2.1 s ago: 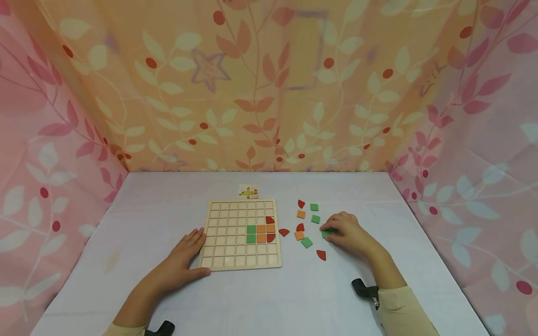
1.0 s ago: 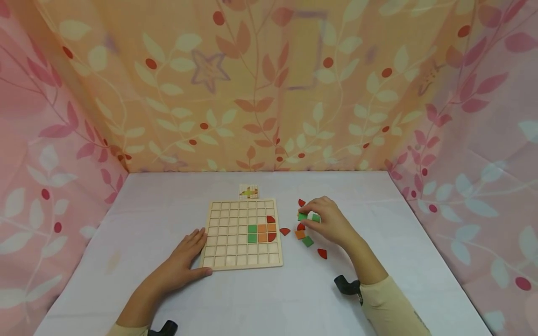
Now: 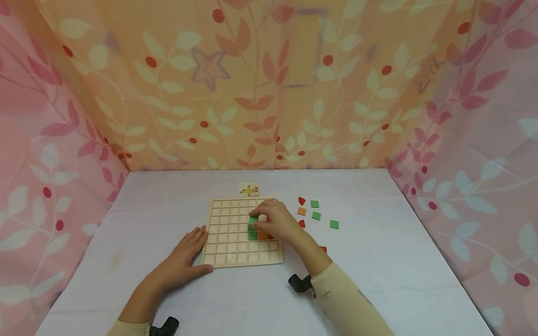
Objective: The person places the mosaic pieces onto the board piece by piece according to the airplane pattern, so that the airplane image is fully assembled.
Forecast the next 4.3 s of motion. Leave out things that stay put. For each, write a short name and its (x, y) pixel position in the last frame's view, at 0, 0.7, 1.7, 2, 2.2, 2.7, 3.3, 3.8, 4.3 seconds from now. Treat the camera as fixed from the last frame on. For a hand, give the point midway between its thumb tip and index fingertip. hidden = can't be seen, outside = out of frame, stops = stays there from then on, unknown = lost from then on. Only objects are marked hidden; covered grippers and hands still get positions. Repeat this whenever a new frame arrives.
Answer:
green square mosaic tile: (253, 220) (243, 225) stops
right hand: (250, 222) (237, 226) (237, 229) (238, 229) (241, 227) (259, 223) (308, 218) (319, 217) (327, 219)

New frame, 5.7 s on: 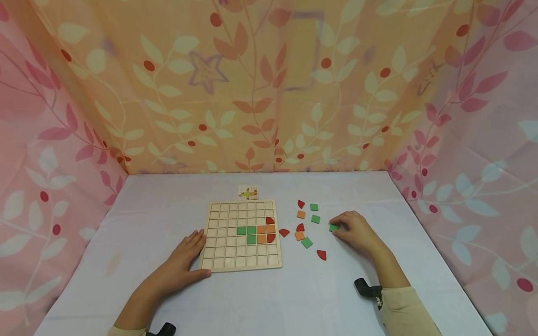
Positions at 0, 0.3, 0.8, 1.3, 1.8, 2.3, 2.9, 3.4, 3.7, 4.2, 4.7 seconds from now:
green square mosaic tile: (334, 228) (332, 227) (323, 222) (301, 219) (281, 223) (259, 229) (243, 238) stops
right hand: (332, 229) (331, 228) (322, 223) (299, 221) (278, 223) (255, 232) (239, 240) (236, 240) (236, 242) (235, 242) (238, 236)

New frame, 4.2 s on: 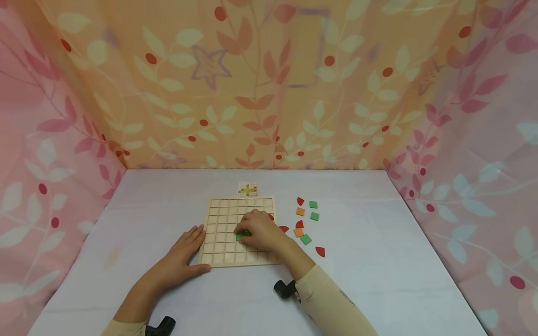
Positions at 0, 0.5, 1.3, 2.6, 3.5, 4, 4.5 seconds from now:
right hand: (235, 239) (238, 232) (273, 226) (304, 234) (305, 240) stops

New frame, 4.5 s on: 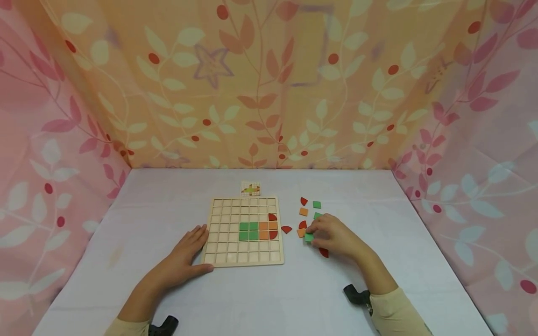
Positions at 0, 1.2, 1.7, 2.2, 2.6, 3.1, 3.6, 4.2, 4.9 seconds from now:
green square mosaic tile: (308, 238) (268, 220) (247, 222) (237, 225) stops
right hand: (307, 241) (266, 223) (246, 223) (234, 225) (230, 228) (230, 228) (230, 229) (232, 227) (257, 220)

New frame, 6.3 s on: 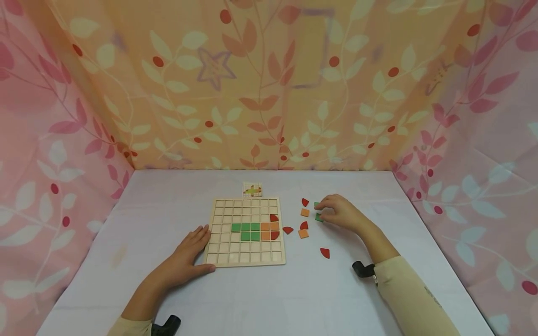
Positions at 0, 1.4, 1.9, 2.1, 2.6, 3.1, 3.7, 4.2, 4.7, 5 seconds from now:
green square mosaic tile: (319, 217) (317, 215) (312, 212) (307, 212) (297, 211) (281, 212) (261, 217) (245, 225) (237, 232) (236, 236)
right hand: (318, 214) (316, 217) (311, 214) (307, 214) (296, 212) (279, 214) (258, 219) (242, 225) (233, 233) (231, 236)

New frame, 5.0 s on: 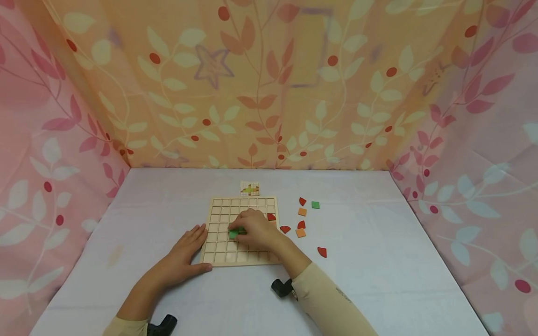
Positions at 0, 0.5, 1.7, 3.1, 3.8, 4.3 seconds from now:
right hand: (229, 235) (228, 238) (234, 233) (302, 204) (313, 203) (315, 206)

